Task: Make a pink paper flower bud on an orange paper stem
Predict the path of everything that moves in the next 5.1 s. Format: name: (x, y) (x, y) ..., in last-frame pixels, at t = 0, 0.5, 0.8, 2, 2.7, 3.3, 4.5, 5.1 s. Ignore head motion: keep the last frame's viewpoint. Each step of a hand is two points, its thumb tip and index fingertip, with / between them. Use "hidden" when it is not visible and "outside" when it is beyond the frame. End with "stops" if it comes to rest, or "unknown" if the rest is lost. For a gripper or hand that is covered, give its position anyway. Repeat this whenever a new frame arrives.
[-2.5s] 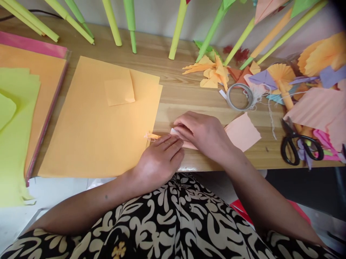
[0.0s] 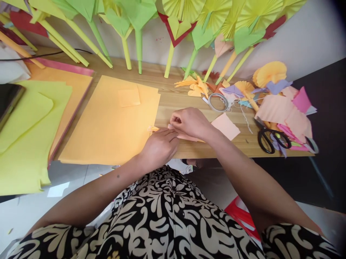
orange paper stem with pleated tip: (155, 129) (156, 129) (154, 129) (155, 131) (155, 135) (156, 136) (155, 135) (185, 136)
right hand: (174, 123)/(174, 127) (173, 124)/(173, 127) (174, 123)/(173, 126) (171, 126)/(172, 128) (173, 126)/(175, 131) (173, 127)/(174, 131) (172, 127)/(173, 131) (206, 120)/(205, 123)

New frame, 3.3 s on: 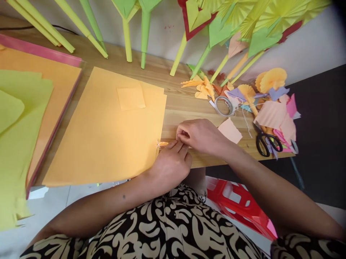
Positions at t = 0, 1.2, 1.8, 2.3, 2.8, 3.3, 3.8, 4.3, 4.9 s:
pink paper sleeve: hidden (190, 147) (194, 142) (196, 143) (199, 143) (199, 143) (194, 143) stops
orange paper stem with pleated tip: (163, 144) (162, 144) (197, 146) (203, 146) (204, 146) (204, 146) (196, 147) stops
white tape backing strip: hidden hidden (204, 131) (285, 166) (210, 163) hidden hidden hidden hidden
left hand: (188, 156)/(185, 156) (188, 154)/(187, 155) (190, 156)/(189, 155) (190, 156)/(190, 155) (191, 153)/(195, 151) (190, 154)/(194, 151) (186, 149)/(188, 143) (186, 147)/(183, 149) (182, 149)/(185, 148)
right hand: (182, 135)/(183, 139) (180, 134)/(182, 139) (217, 128)/(215, 130) (286, 165)/(278, 157) (226, 150)/(223, 150) (221, 173)/(215, 170) (203, 149)/(200, 147) stops

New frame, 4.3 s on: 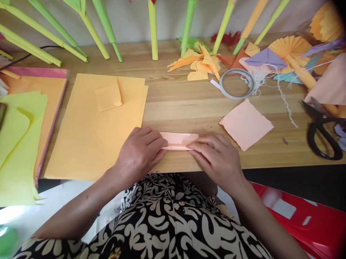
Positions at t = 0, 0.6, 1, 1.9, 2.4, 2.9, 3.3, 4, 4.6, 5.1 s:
pink paper sleeve: (178, 141) (178, 141) (178, 141) (177, 140) (177, 140) (178, 140) (177, 140) (178, 138) (179, 85) (155, 76)
orange paper stem with pleated tip: (180, 147) (179, 146) (181, 145) (179, 143) (179, 142) (180, 142) (179, 141) (180, 138) (184, 92) (165, 86)
left hand: (166, 146)/(164, 148) (159, 148)/(164, 147) (160, 145)/(164, 143) (155, 143)/(160, 141) (155, 143)/(161, 141) (154, 143)/(161, 138) (155, 143)/(161, 139) (159, 138)/(161, 137) (172, 133)/(177, 122) (187, 88)/(175, 99)
right hand: (192, 148)/(188, 147) (194, 148)/(189, 144) (201, 146)/(199, 143) (203, 144)/(199, 144) (201, 144)/(198, 140) (201, 142)/(197, 139) (203, 144)/(196, 141) (199, 140)/(195, 138) (206, 112)/(198, 121) (175, 98)/(171, 112)

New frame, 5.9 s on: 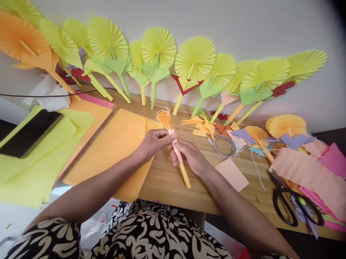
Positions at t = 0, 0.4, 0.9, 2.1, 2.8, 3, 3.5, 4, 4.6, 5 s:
pink paper sleeve: (176, 146) (169, 138) (174, 148) (169, 139) (176, 135) (184, 134) (175, 134) (181, 130) (177, 140) (162, 130)
orange paper stem with pleated tip: (177, 151) (171, 145) (175, 152) (171, 148) (178, 142) (184, 137) (178, 141) (184, 138) (179, 146) (164, 134)
left hand: (179, 135)/(172, 146) (169, 126)/(166, 136) (178, 137)/(170, 147) (168, 125)/(170, 129) (150, 107)/(150, 114) (154, 109)/(155, 122) (156, 113)/(155, 106) (166, 125)/(161, 134) (178, 138)/(182, 136) (170, 127)/(171, 132)
right hand: (174, 142)/(170, 149) (173, 151)/(169, 157) (174, 148)/(169, 153) (170, 151)/(166, 155) (178, 143)/(170, 145) (187, 137)/(176, 140) (178, 143)/(175, 144) (181, 139)/(181, 140) (179, 144)/(172, 148) (173, 146)/(167, 153)

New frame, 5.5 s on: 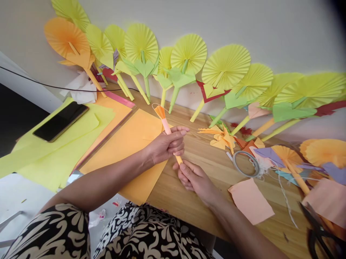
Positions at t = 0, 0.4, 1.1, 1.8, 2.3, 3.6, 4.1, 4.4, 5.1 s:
pink paper sleeve: (168, 131) (163, 126) (159, 120) (177, 129) (186, 141) (188, 147) (188, 151) stops
orange paper stem with pleated tip: (173, 145) (173, 147) (172, 148) (186, 156) (197, 173) (194, 180) (194, 187) (191, 186) (190, 185)
left hand: (188, 132)/(188, 133) (182, 125)/(184, 125) (175, 118)/(177, 117) (180, 123)/(187, 122) (196, 142)/(196, 144) (191, 137)/(194, 136) (188, 133)/(194, 134) (196, 147)/(199, 145) (196, 148)/(199, 144)
right hand: (180, 162)/(175, 171) (179, 163)/(175, 172) (178, 164)/(175, 173) (185, 160)/(176, 161) (189, 157)/(181, 160) (190, 157)/(182, 164) (190, 159)/(180, 162) (187, 161)/(184, 166) (191, 159)/(184, 163)

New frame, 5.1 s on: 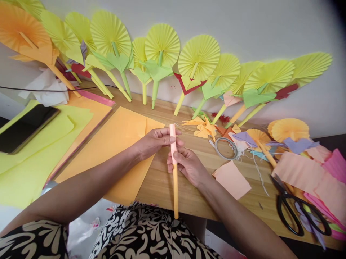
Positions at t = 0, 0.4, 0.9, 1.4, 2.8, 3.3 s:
orange paper stem with pleated tip: (175, 176) (177, 174) (178, 176) (180, 176) (187, 173) (185, 170)
left hand: (177, 138)/(181, 135) (175, 136)/(180, 132) (175, 135)/(180, 132) (169, 123)/(173, 130) (170, 129)/(170, 135) (164, 124)/(165, 130)
right hand: (174, 151)/(169, 156) (173, 149)/(168, 154) (172, 150)/(166, 153) (174, 149)/(167, 158) (169, 138)/(169, 147) (182, 162)/(173, 161)

